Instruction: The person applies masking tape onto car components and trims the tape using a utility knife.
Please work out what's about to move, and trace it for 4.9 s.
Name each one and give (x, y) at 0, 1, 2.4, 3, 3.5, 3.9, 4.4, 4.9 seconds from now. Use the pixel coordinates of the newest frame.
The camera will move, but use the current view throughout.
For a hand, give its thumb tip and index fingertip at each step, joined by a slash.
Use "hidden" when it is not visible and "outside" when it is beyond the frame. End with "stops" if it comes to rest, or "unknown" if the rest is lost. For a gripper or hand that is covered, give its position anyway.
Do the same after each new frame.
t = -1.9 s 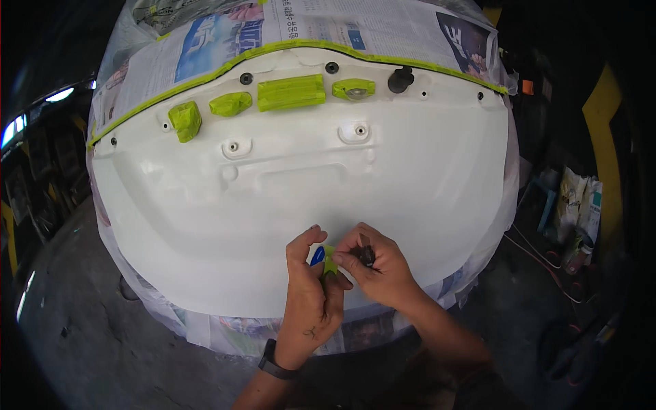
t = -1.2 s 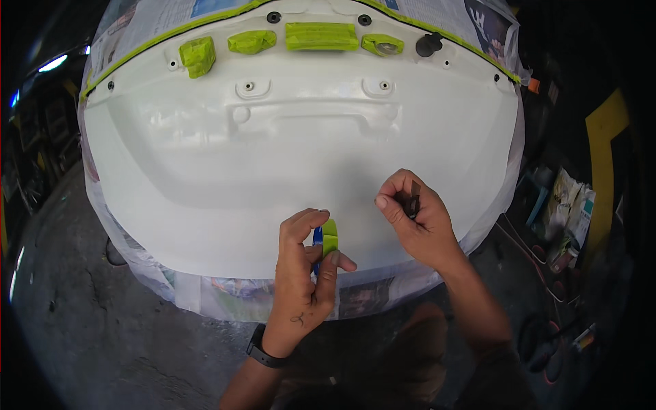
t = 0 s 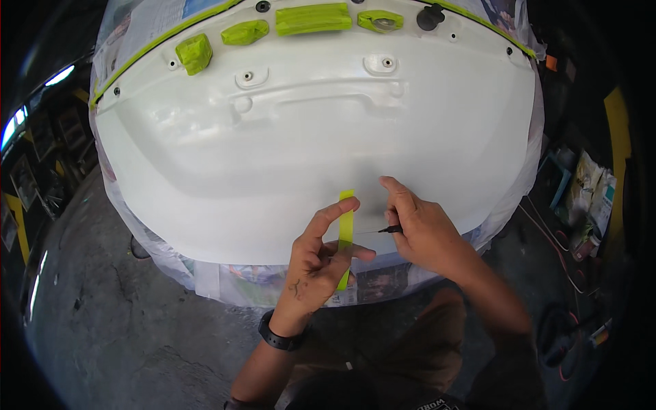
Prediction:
roll of green masking tape: (344, 262) (277, 20) (288, 68) (302, 66) (346, 127) (339, 163) (339, 188) (344, 241)
black utility knife: (394, 229) (425, 60) (397, 70) (403, 60) (400, 131) (386, 165) (388, 185) (380, 186)
piece of green masking tape: hidden (386, 45) (378, 33) hidden hidden hidden hidden hidden
left hand: (344, 250)/(353, 203) (382, 54)/(369, 21) (361, 55)/(368, 34) (365, 52)/(366, 19) (344, 142)/(348, 76) (337, 185)/(309, 118) (342, 205)/(345, 191) (346, 221)/(337, 166)
right hand: (394, 227)/(385, 182) (396, 51)/(406, 52) (394, 63)/(392, 34) (389, 58)/(384, 29) (362, 136)/(355, 106) (351, 163)/(361, 161) (358, 171)/(364, 166) (391, 176)/(377, 148)

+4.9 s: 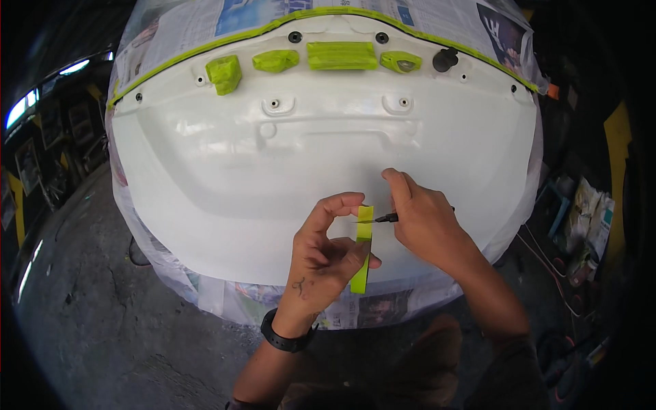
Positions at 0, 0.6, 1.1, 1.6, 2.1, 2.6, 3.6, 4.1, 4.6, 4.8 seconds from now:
roll of green masking tape: (360, 266) (358, 263) (296, 296) (288, 302) (289, 300) (284, 302) (290, 307) (292, 305) (315, 299) (358, 282)
black utility knife: (392, 217) (428, 175) (418, 46) (426, 46) (411, 60) (424, 60) (410, 82) (405, 81) (415, 209) (390, 285)
piece of green masking tape: hidden (381, 173) (405, 67) (408, 67) hidden hidden hidden hidden hidden hidden
left hand: (361, 249)/(357, 198) (366, 258)/(335, 177) (296, 284)/(261, 236) (290, 289)/(256, 242) (289, 287)/(257, 241) (282, 290)/(249, 245) (289, 296)/(254, 249) (291, 294)/(256, 250) (311, 301)/(283, 247) (348, 297)/(346, 242)
right hand: (402, 209)/(392, 182) (387, 184)/(399, 182) (402, 57)/(404, 47) (402, 56)/(404, 48) (401, 67)/(405, 54) (403, 61)/(409, 42) (402, 67)/(401, 58) (400, 66)/(400, 56) (378, 203)/(388, 181) (362, 286)/(362, 273)

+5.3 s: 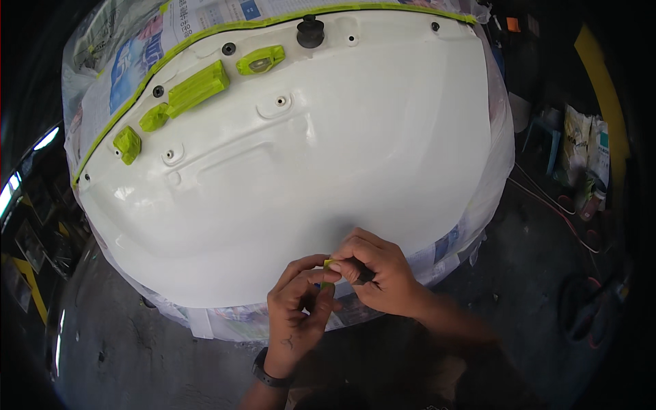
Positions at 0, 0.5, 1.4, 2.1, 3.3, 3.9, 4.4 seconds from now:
roll of green masking tape: (327, 282) (332, 301) (151, 123) (176, 92) (174, 93) (259, 236) (287, 245)
black utility knife: (363, 275) (356, 263) (312, 98) (290, 79) (299, 65) (315, 228) (334, 212)
piece of green masking tape: hidden hidden (284, 81) (264, 61) hidden hidden hidden
left hand: (328, 288)/(334, 272) (332, 288)/(323, 245) (258, 106)/(234, 37) (265, 75)/(255, 56) (253, 82)/(247, 57) (255, 246)/(225, 204) (278, 265)/(266, 237)
right hand: (338, 265)/(340, 261) (371, 258)/(351, 201) (327, 85)/(298, 76) (293, 69)/(281, 56) (297, 71)/(274, 49) (269, 232)/(269, 223) (306, 209)/(304, 207)

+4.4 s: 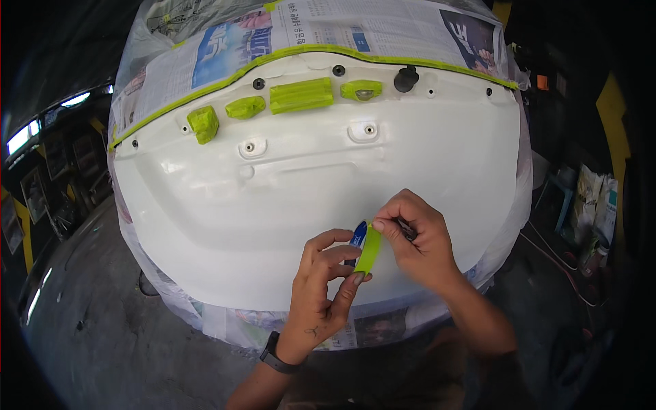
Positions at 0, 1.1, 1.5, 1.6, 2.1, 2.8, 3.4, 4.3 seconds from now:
roll of green masking tape: (363, 251) (342, 231) (259, 85) (274, 81) (284, 96) (299, 48) (300, 56) (338, 231)
black utility knife: (406, 230) (414, 192) (404, 78) (398, 76) (396, 87) (380, 123) (392, 103) (385, 219)
piece of green masking tape: hidden (359, 203) (365, 88) (367, 87) stops
left hand: (348, 269)/(353, 241) (331, 246)/(338, 149) (317, 107)/(359, 67) (326, 105)/(362, 72) (323, 117)/(345, 96) (350, 100)/(350, 87) (356, 101)/(347, 89) (331, 240)/(354, 209)
right hand: (381, 224)/(383, 221) (369, 195)/(379, 191) (370, 84)/(382, 90) (368, 84)/(378, 88) (378, 97)/(385, 102) (374, 126)/(370, 103) (360, 102)/(369, 111) (352, 218)/(347, 207)

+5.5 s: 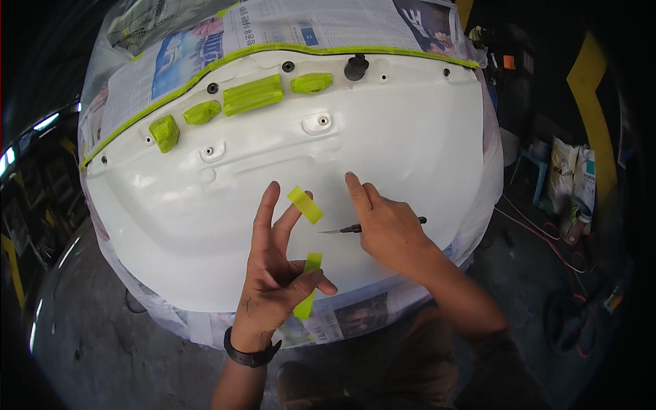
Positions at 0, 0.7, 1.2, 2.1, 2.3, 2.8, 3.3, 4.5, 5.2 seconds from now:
roll of green masking tape: (306, 288) (204, 111) (239, 76) (245, 95) (243, 90) (237, 92) (308, 219) (330, 279) (235, 72)
black utility knife: (357, 229) (361, 95) (342, 86) (337, 89) (337, 84) (329, 83) (349, 230) (362, 240) (412, 97)
piece of green masking tape: (304, 204) (325, 98) (316, 87) stops
left hand: (318, 273)/(272, 187) (291, 118)/(285, 66) (313, 99)/(304, 81) (305, 101)/(295, 100) (303, 96)/(294, 93) (306, 90)/(298, 86) (304, 235)/(302, 192) (329, 266)/(335, 210) (324, 103)/(334, 45)
right hand: (370, 224)/(354, 175) (324, 100)/(329, 105) (317, 94)/(328, 94) (321, 95)/(328, 97) (320, 86)/(329, 87) (305, 79)/(327, 91) (313, 230)/(317, 209) (371, 238)/(359, 193) (378, 95)/(386, 99)

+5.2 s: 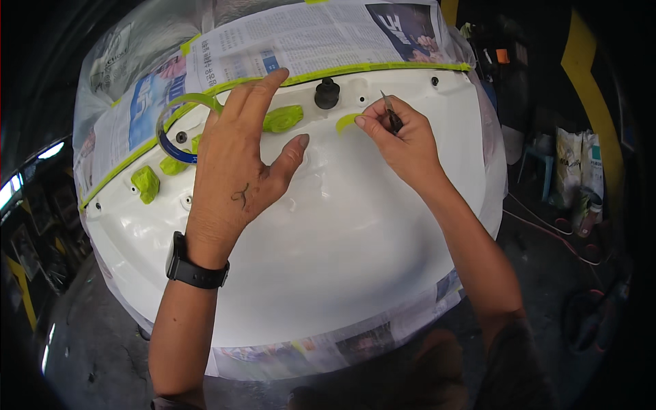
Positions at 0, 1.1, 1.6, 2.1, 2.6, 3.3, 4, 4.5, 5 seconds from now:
roll of green masking tape: (188, 127) (241, 81) (147, 135) (180, 373) hidden hidden hidden hidden hidden
black utility knife: (394, 119) (357, 101) (360, 125) (339, 98) (372, 92) (382, 95) (349, 96) (353, 91) (386, 93)
piece of green masking tape: (345, 122) (327, 108) (321, 107) stops
left hand: (289, 144)/(289, 77) (305, 102)/(304, 100) (244, 107)/(233, 103) (209, 354)/(203, 357) outside outside outside stops
right hand: (355, 121)/(365, 125) (337, 107)/(350, 106) (340, 120)/(358, 103) (321, 100)/(341, 67) (345, 100)/(351, 68) (363, 92)/(361, 75) (336, 100)/(339, 61) (342, 94)/(343, 63) (372, 100)/(366, 66)

